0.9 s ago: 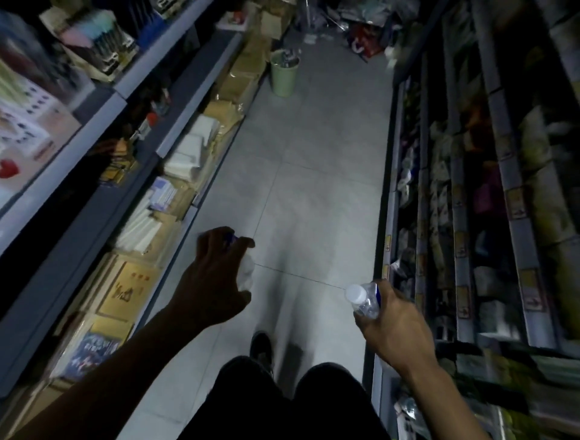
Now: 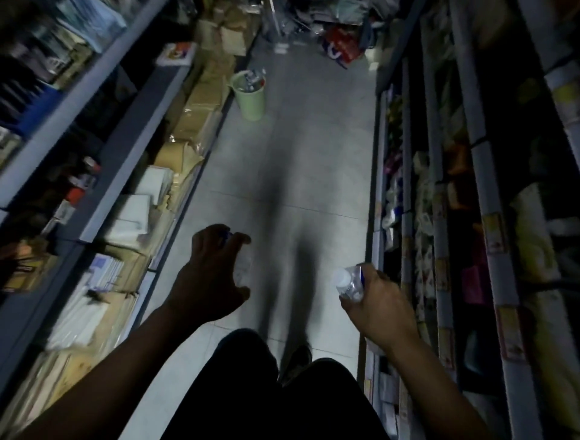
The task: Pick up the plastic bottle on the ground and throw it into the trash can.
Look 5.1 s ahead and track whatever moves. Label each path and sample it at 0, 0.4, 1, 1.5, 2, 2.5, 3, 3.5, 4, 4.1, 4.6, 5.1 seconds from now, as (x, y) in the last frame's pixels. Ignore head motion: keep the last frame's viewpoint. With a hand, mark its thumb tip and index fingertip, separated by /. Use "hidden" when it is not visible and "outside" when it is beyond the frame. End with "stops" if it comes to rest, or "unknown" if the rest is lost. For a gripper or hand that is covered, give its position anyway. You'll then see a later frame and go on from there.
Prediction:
clear plastic bottle with blue label: (240, 263) (216, 186) (255, 84) (289, 33) (258, 8) outside outside outside outside outside (243, 6) (253, 62)
clear plastic bottle with white cap: (357, 289) (320, 179) (338, 126) (357, 58) (327, 5) outside outside outside outside outside (270, 4) (256, 52)
left hand: (254, 292)/(248, 237) (233, 210)/(220, 165) (263, 105)/(261, 68) (297, 51)/(293, 19) (270, 22)/outside outside outside outside outside outside (253, 7)/(235, 3) (259, 59)/(246, 65)
right hand: (340, 292)/(355, 274) (306, 183)/(318, 169) (326, 127)/(338, 119) (345, 63)/(354, 54) (317, 10)/(323, 3) outside outside outside outside outside (264, 6)/(263, 6) (251, 53)/(248, 51)

